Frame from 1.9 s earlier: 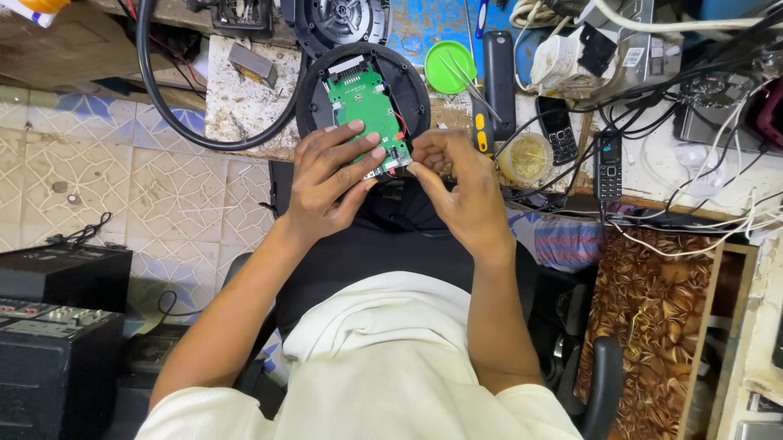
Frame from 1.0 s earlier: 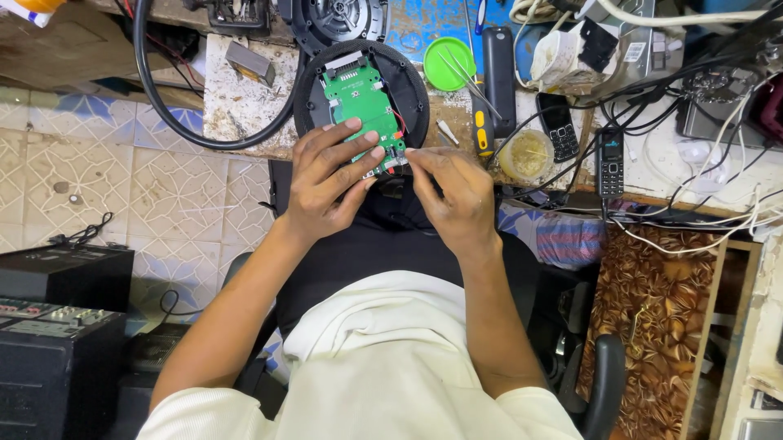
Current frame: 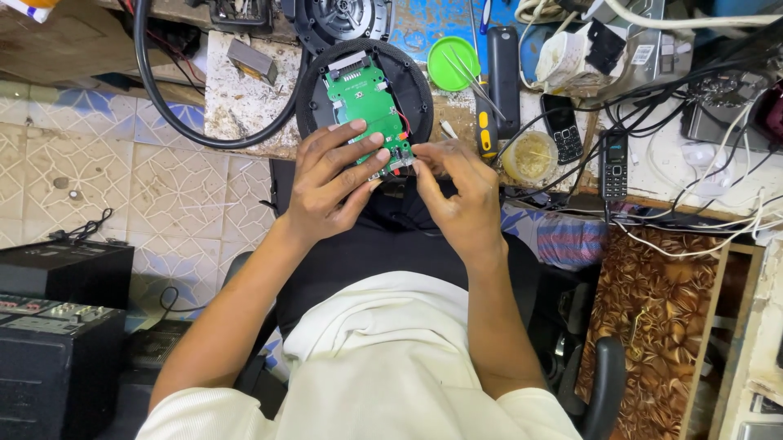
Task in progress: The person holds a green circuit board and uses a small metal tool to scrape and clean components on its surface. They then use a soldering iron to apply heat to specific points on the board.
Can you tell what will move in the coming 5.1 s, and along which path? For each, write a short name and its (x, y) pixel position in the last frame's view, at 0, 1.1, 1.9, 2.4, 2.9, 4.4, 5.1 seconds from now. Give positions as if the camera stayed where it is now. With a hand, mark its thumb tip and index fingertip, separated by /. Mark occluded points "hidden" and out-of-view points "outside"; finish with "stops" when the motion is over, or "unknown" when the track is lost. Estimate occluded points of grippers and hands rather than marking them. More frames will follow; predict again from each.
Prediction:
green circuit board: (368, 115) (368, 117) (372, 114) (379, 114) (393, 112) (365, 129) (362, 132)
left hand: (381, 178)/(390, 155) (384, 177)/(394, 159) (383, 177)/(394, 159) (393, 183)/(395, 159) (397, 181)/(403, 160) (373, 190)/(384, 166) (373, 190)/(379, 168)
right hand: (421, 157)/(416, 147) (429, 149)/(417, 148) (457, 144)/(441, 144) (503, 130)/(494, 125) (639, 196)/(647, 178) (616, 188)/(626, 178) (626, 220)/(623, 205)

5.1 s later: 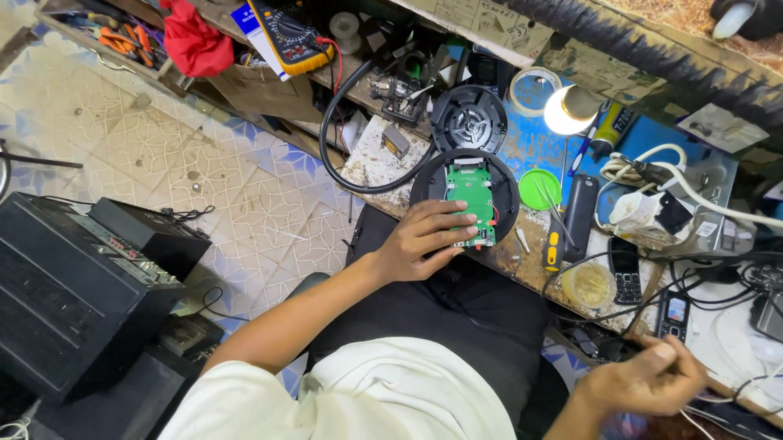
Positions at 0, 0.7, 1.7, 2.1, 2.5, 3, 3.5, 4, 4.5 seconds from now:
green circuit board: (470, 204) (477, 201) (480, 200) (481, 199) (485, 197) stops
left hand: (461, 248)/(473, 233) (471, 246)/(483, 230) (476, 245)/(488, 230) stops
right hand: (673, 353)/(673, 343) (522, 252)/(525, 245) (495, 252)/(494, 245) (498, 253)/(497, 250) (576, 264)/(576, 252) (532, 263)/(535, 254) (540, 258)/(540, 254) (554, 247)/(573, 225) (520, 263)/(534, 249)

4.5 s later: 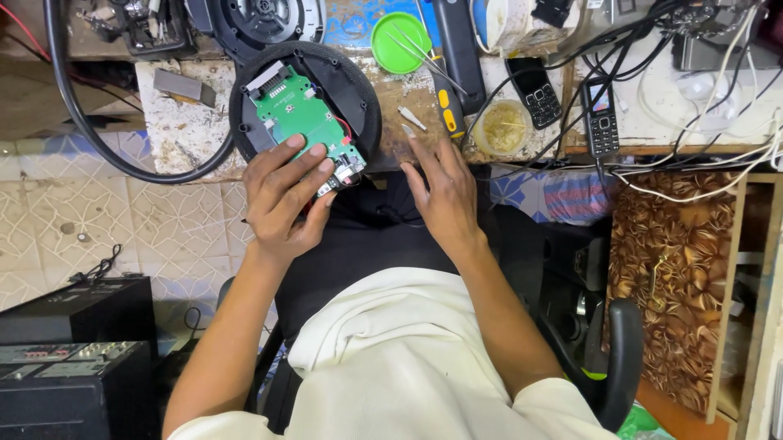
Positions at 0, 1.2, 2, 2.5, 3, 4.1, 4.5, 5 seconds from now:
green circuit board: (305, 127) (293, 132) (290, 133) (289, 130) (289, 132) (291, 136) (290, 134) (285, 127)
small metal blade: (410, 133) (370, 184) (367, 181) (362, 177) (360, 178) (369, 180) (362, 179) (358, 174)
right hand: (406, 163)/(411, 137) (369, 192)/(372, 190) (368, 190)/(366, 190) (360, 189)/(357, 189) (361, 182)/(358, 179) (371, 190)/(374, 182) (363, 189)/(361, 188) (358, 176)/(355, 179)

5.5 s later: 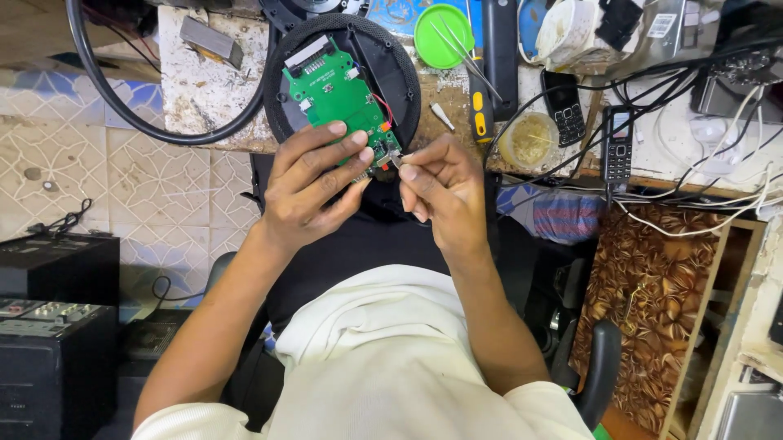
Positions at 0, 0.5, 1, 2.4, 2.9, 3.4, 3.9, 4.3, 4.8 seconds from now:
right hand: (406, 166)/(405, 160) (411, 171)/(401, 166) (417, 174)/(410, 164) (413, 168)/(402, 161) (412, 175)/(399, 167) (417, 181)/(411, 169) (405, 181)/(399, 170) (403, 172)/(394, 162) (413, 170)/(403, 160)

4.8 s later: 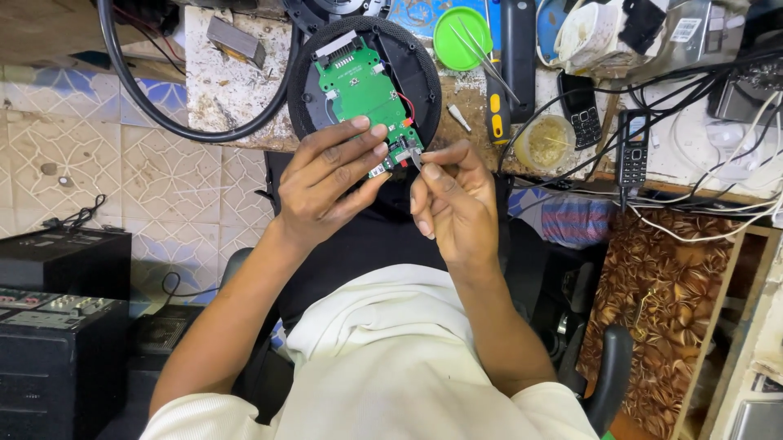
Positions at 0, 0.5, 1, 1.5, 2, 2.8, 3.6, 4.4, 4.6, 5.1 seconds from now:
right hand: (434, 170)/(425, 160) (430, 168)/(417, 160) (434, 184)/(431, 175) (425, 178)/(419, 167) (437, 169)/(428, 163) (429, 169)/(425, 160) (431, 175)/(426, 168) (433, 162)/(422, 156) stops

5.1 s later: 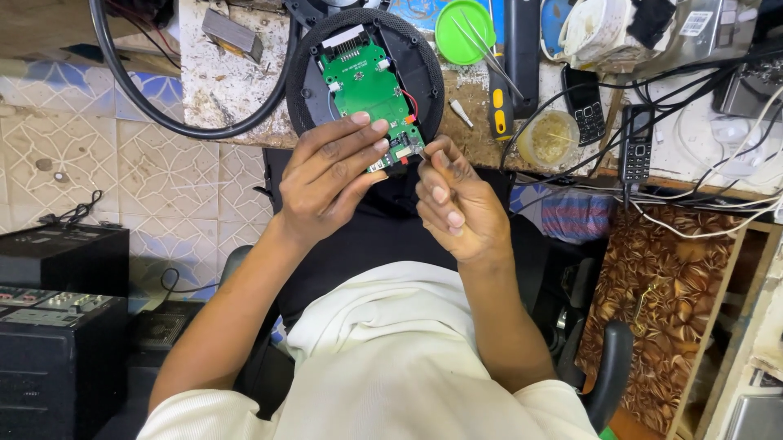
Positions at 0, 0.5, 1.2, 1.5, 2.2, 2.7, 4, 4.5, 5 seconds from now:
green circuit board: (368, 100) (372, 100) (372, 96) (367, 92) (370, 98) (375, 101) (383, 101) stops
small metal blade: (423, 155) (434, 162) (424, 162) (422, 153) (427, 160) (432, 156) (430, 158) (443, 164) (443, 158)
left hand: (390, 170)/(393, 145) (394, 169)/(394, 145) (399, 163)/(396, 142) (398, 160)/(394, 141) (401, 166)/(397, 150) (403, 167)/(400, 153) (403, 163)/(406, 158) (406, 166)/(405, 160) (408, 172)/(404, 162)
right hand: (440, 156)/(429, 150) (453, 172)/(444, 157) (436, 172)/(431, 161) (433, 169)/(426, 155) (436, 170)/(429, 157) (444, 167)/(433, 156) (439, 162)/(423, 164) (450, 171)/(446, 171) (463, 170)/(448, 160)

